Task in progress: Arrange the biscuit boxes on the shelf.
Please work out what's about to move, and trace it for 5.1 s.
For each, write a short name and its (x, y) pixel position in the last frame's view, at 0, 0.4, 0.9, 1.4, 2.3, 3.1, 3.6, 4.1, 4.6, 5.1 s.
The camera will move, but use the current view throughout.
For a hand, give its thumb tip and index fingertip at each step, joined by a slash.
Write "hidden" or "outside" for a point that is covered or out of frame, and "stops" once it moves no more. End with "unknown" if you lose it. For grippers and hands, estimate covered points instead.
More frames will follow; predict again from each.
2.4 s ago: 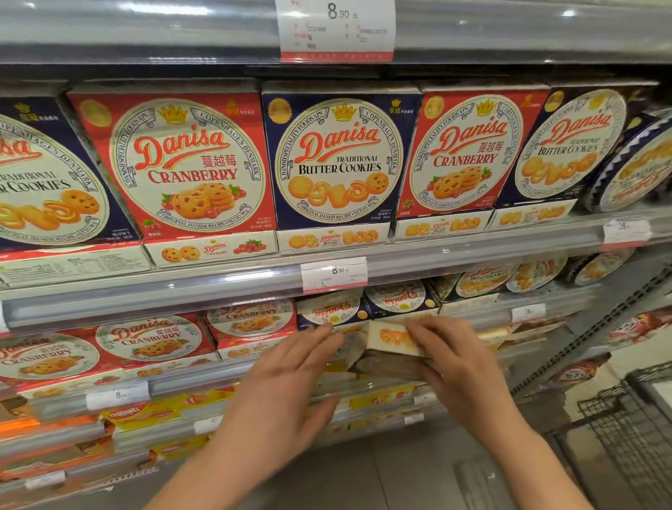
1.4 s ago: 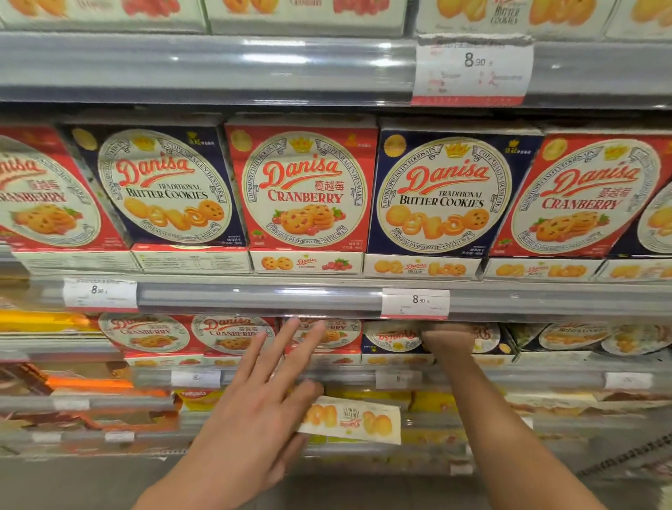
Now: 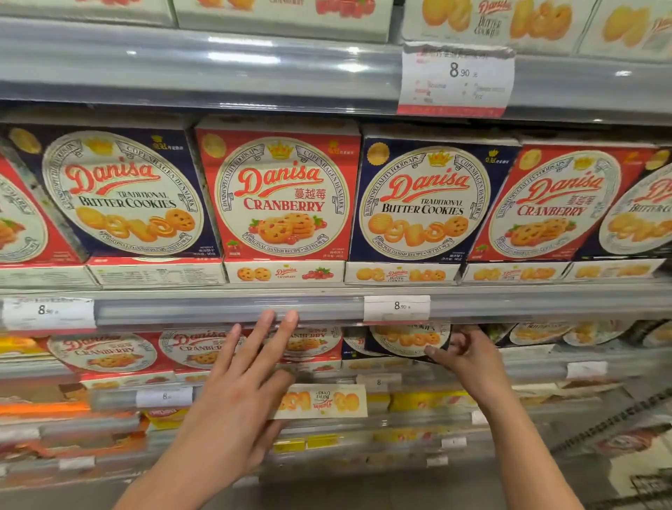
blue Danisa butter cookies box: (315, 403) (317, 404) (315, 404) (322, 402) (468, 390) (484, 347) (459, 343) (451, 338) (466, 334) (466, 334)
blue Danisa butter cookies box: (410, 339) (394, 338) (382, 340) stops
left hand: (279, 438)/(286, 403) (286, 438)/(285, 406) (283, 439)/(283, 405) (283, 438)/(283, 405) (357, 415)/(364, 338) (351, 413)/(361, 345) (354, 412)/(361, 348) (353, 415)/(360, 352) (354, 414)/(361, 353) (360, 398)/(361, 342)
right hand: (427, 351)/(448, 345) (412, 345)/(420, 327) (404, 348)/(409, 336) (384, 412)/(379, 387) (469, 409)/(469, 371) (500, 359)/(494, 327) (463, 346)/(483, 333) (454, 320)/(464, 337) (472, 360)/(484, 331) (411, 376)/(423, 319)

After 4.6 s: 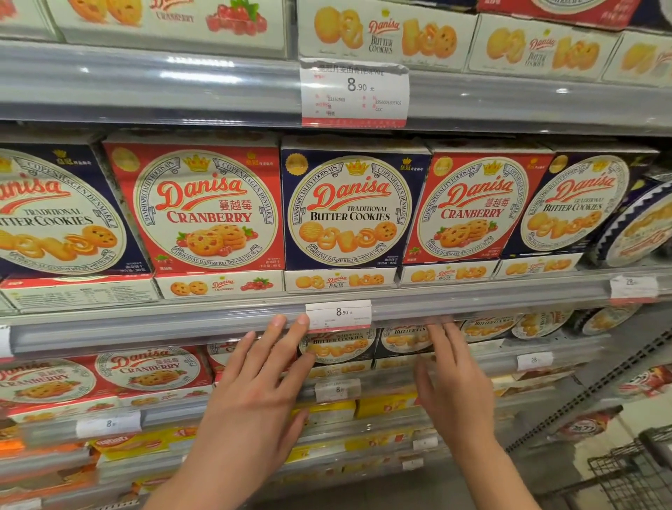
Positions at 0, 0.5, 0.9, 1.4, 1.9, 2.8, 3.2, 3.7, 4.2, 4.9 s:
blue Danisa butter cookies box: (351, 208) (351, 208) (351, 208) (337, 214) (352, 229) (254, 398) (334, 357) (355, 254) (344, 232) (344, 213)
blue Danisa butter cookies box: (50, 210) (50, 210) (50, 210) (50, 210) (50, 210) (59, 215) (36, 220) (19, 300) (124, 393) (157, 391)
left hand: (301, 424)/(307, 362) (303, 407)/(305, 350) (163, 386)/(159, 330) (117, 397)/(130, 334) (114, 410)/(129, 339) (32, 239)/outside outside outside (92, 461)/(99, 395) (133, 454)/(140, 387)
right hand: (421, 360)/(430, 331) (359, 381)/(366, 323) (362, 361)/(369, 317) (353, 227)/(379, 152) (399, 255)/(391, 183) (286, 426)/(327, 364) (369, 382)/(401, 346) (396, 285)/(396, 213) (381, 237)/(373, 175) (355, 246)/(373, 164)

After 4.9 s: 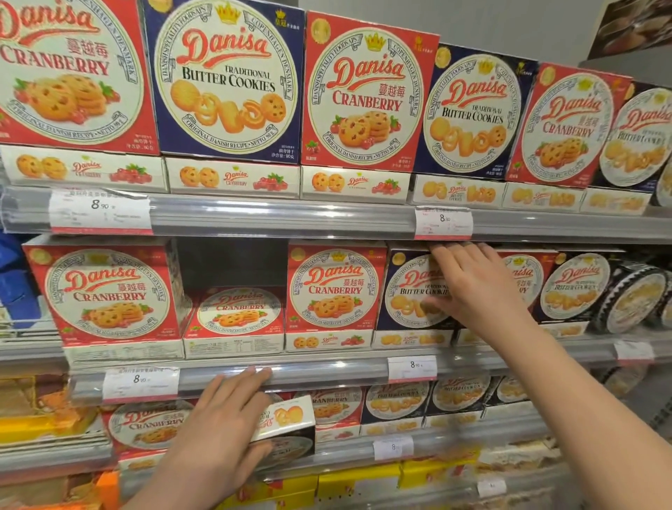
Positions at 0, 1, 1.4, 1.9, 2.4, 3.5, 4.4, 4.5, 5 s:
blue Danisa butter cookies box: (268, 431) (268, 430) (267, 439) (201, 454) (197, 451) (212, 451) (502, 443) (531, 428) (550, 403)
red Danisa cranberry cookies box: (522, 278) (518, 304) (413, 393) (248, 335) (224, 310) (238, 289) (212, 292) stops
left hand: (263, 481)/(268, 423) (260, 478)/(266, 419) (255, 485)/(264, 428) outside/(187, 451) (193, 465)/(198, 423) (182, 498)/(186, 445) (522, 461)/(479, 394) (546, 457)/(492, 397) (573, 425)/(538, 386)
right hand: (428, 312)/(441, 257) (554, 324)/(541, 280) (441, 385)/(424, 335) (270, 324)/(257, 281) (230, 295)/(203, 259) (219, 303)/(209, 246) (538, 448)/(510, 400) (563, 432)/(536, 384) (570, 426)/(575, 363)

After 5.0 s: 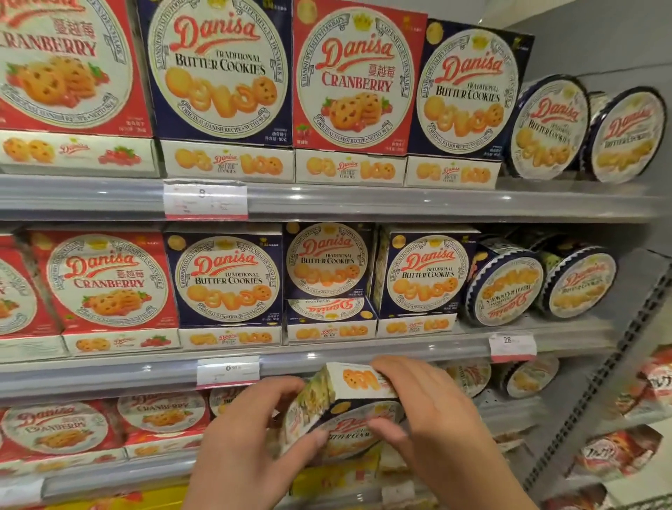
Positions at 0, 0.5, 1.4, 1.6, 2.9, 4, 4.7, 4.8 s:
blue Danisa butter cookies box: (346, 412) (391, 302) (342, 288) (339, 286) (336, 278) (337, 287) stops
red Danisa cranberry cookies box: (357, 79) (357, 79) (357, 79) (357, 79) (357, 79) (353, 82) (360, 90) (347, 102)
left hand: (327, 443)/(311, 393) (243, 295)/(244, 245) (234, 275)/(222, 207) (234, 275)/(221, 206) (237, 283)/(222, 208) (231, 256)/(229, 208) (232, 258)/(230, 213) (230, 252)/(229, 218)
right hand: (367, 439)/(374, 364) (424, 325)/(434, 263) (363, 298)/(355, 249) (360, 297)/(356, 238) (337, 290)/(340, 231) (325, 67)/outside (373, 74)/outside (356, 84)/outside

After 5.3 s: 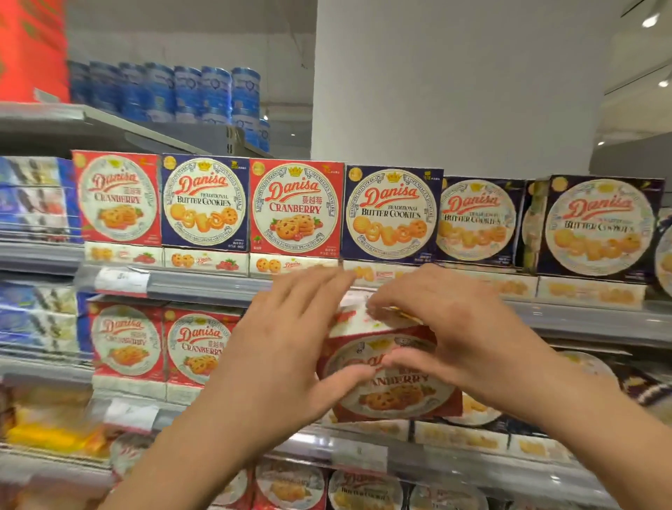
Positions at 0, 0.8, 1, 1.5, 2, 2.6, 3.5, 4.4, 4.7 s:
red Danisa cranberry cookies box: (391, 363) (159, 357) (151, 357) (141, 359) (143, 356) (231, 377) (414, 381) (418, 371) (422, 373)
blue Danisa butter cookies box: (205, 202) (205, 202) (202, 201) (213, 201) (182, 211) (237, 229) (548, 212) (497, 223) (493, 223)
left hand: (377, 368)/(354, 274) (138, 367)/(155, 322) (131, 368)/(152, 325) (135, 362)/(151, 319) (135, 359)/(149, 316) (208, 394)/(246, 316) (430, 386)/(417, 328) (411, 421)/(399, 360) (410, 421)/(398, 359)
right hand: (378, 364)/(371, 307) (178, 225)/(188, 197) (185, 191)/(196, 153) (185, 185)/(193, 145) (161, 197)/(148, 152) (239, 210)/(232, 163) (577, 203)/(578, 145) (492, 229)/(502, 163) (499, 247)/(501, 161)

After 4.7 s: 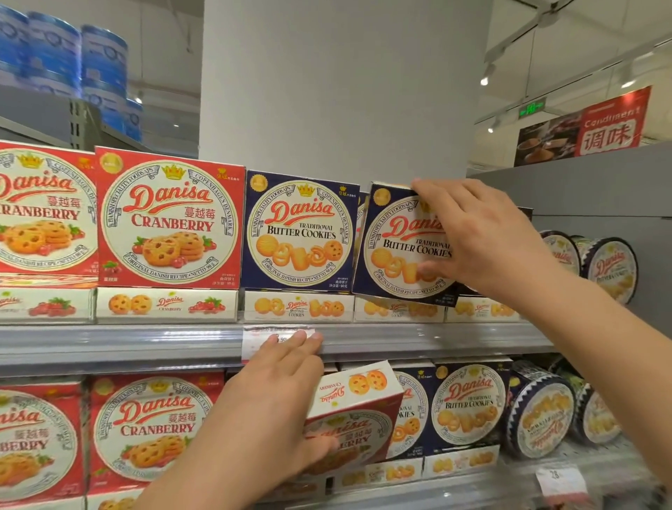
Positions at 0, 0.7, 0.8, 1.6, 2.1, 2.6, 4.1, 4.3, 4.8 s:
red Danisa cranberry cookies box: (346, 423) (346, 424) (345, 425) (347, 442) (299, 421) (26, 405) outside outside outside
left hand: (338, 494)/(318, 410) (339, 494)/(317, 412) (340, 491)/(316, 409) (362, 444)/(334, 368) (245, 468)/(217, 389) outside outside outside outside
right hand: (418, 271)/(419, 182) (408, 258)/(400, 183) (406, 257)/(399, 184) (368, 437)/(362, 362) (349, 418)/(349, 358) (86, 388)/(94, 297) outside outside outside

